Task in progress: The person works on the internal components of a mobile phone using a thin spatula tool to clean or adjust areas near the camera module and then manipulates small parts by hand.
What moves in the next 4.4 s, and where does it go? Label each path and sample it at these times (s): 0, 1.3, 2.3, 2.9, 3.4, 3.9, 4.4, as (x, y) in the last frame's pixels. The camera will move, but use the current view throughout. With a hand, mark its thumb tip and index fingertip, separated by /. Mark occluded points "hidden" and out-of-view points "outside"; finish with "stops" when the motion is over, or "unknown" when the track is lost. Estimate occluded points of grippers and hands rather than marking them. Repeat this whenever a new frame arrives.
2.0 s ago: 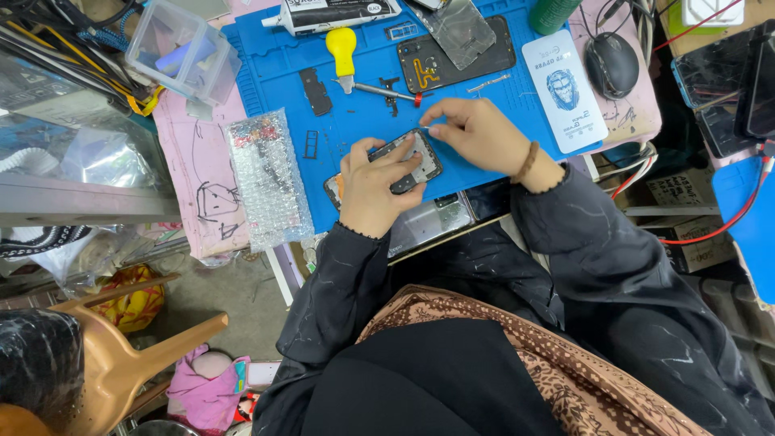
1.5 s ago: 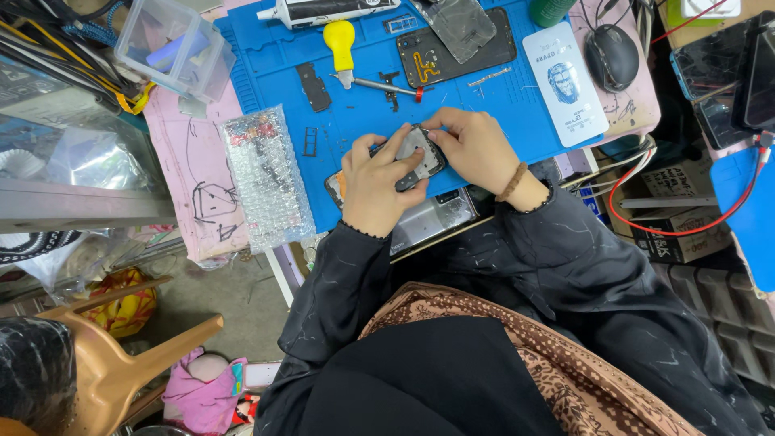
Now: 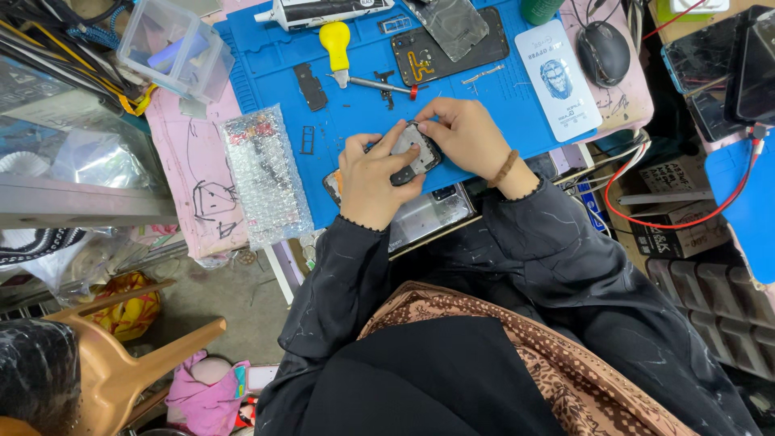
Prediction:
thin metal spatula blade: (418, 122) (435, 94) (426, 131) (420, 125) (420, 124) (442, 153) (443, 153)
right hand: (424, 128)/(420, 123) (441, 97)/(452, 97) (435, 144)/(426, 126) (428, 138)/(418, 121) (432, 133)/(421, 119) (448, 161)/(442, 147) (453, 165)/(444, 147)

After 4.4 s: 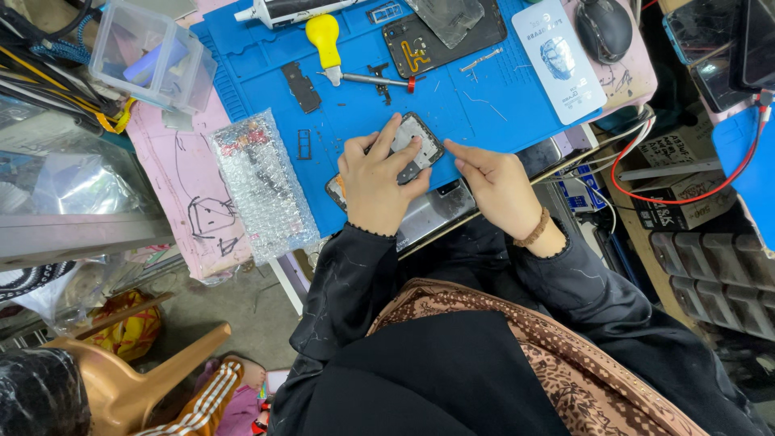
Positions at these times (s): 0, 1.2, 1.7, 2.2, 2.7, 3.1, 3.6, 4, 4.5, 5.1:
right hand: (459, 160)/(448, 141) (442, 140)/(431, 124) (435, 129)/(423, 113) (450, 149)/(439, 135) (449, 154)/(437, 135) (451, 154)/(441, 133) (444, 155)/(429, 120) (442, 150)/(427, 119) (443, 132)/(432, 109) (442, 143)/(431, 123)

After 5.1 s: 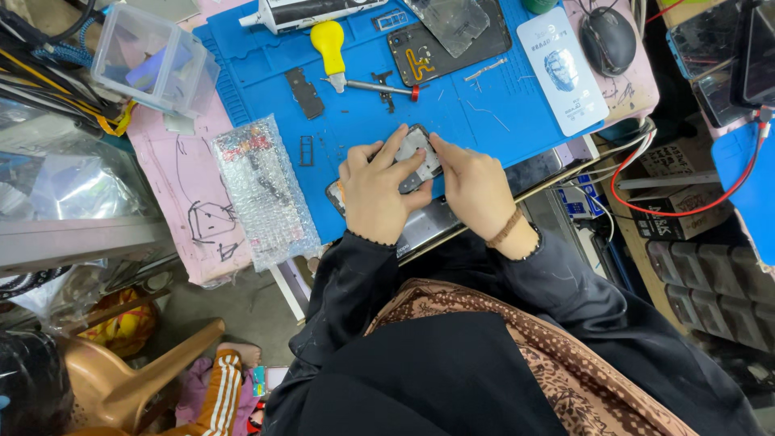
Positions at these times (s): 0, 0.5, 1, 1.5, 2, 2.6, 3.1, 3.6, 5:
disassembled phone frame: (384, 173) (384, 174) (385, 174) (390, 181) (387, 175) (387, 174) (401, 151) (402, 148) (388, 143)
thin metal spatula blade: hidden hidden hidden (452, 147) (442, 152) (448, 146) (449, 117) (469, 120) (448, 138)
left hand: (428, 187)/(421, 154) (428, 187)/(422, 155) (427, 187)/(423, 154) (431, 192)/(425, 160) (429, 184)/(422, 152) (427, 184)/(406, 128) (429, 186)/(400, 121) (374, 174)/(367, 157) (367, 169)/(352, 141)
right hand: (443, 156)/(432, 135) (445, 156)/(431, 134) (442, 148)/(430, 130) (462, 164)/(453, 144) (455, 173)/(443, 154) (455, 160)/(452, 144) (447, 133)/(441, 125) (468, 134)/(479, 116) (458, 138)/(453, 135)

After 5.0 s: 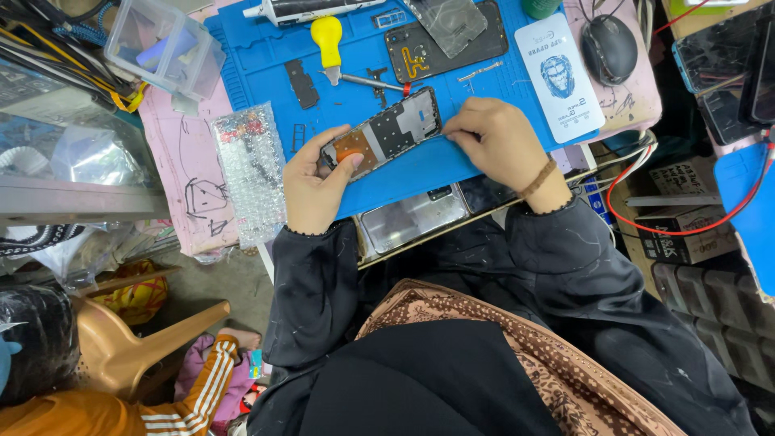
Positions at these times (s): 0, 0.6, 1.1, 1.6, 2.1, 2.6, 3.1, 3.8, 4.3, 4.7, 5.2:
thin metal spatula blade: (440, 134) (440, 134) (402, 155) (412, 150) (393, 161) (398, 155) (414, 149) (419, 147) (408, 149) (416, 147) (409, 153)
right hand: (449, 135)/(445, 132) (449, 135)/(447, 131) (421, 155)/(416, 150) (417, 153)/(412, 148) (405, 163)/(402, 159) (415, 156)/(409, 152) (420, 152)/(417, 147) (423, 149)/(421, 147) (418, 152)/(418, 149) (418, 148)/(419, 148) (410, 157)/(409, 155)

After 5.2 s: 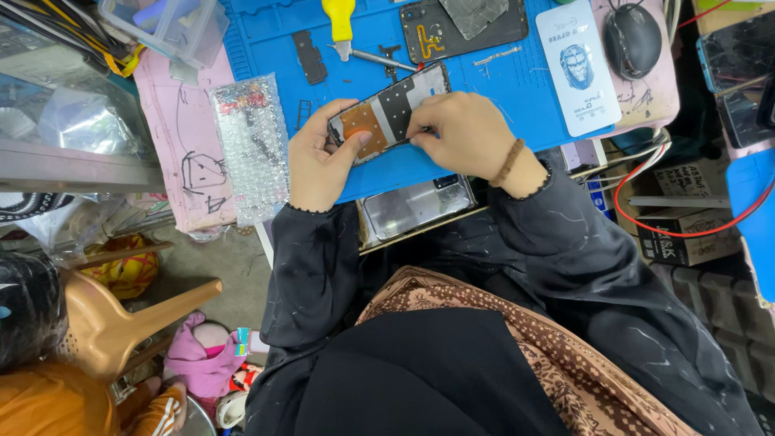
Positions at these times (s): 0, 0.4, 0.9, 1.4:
thin metal spatula blade: (419, 133) (431, 129) stops

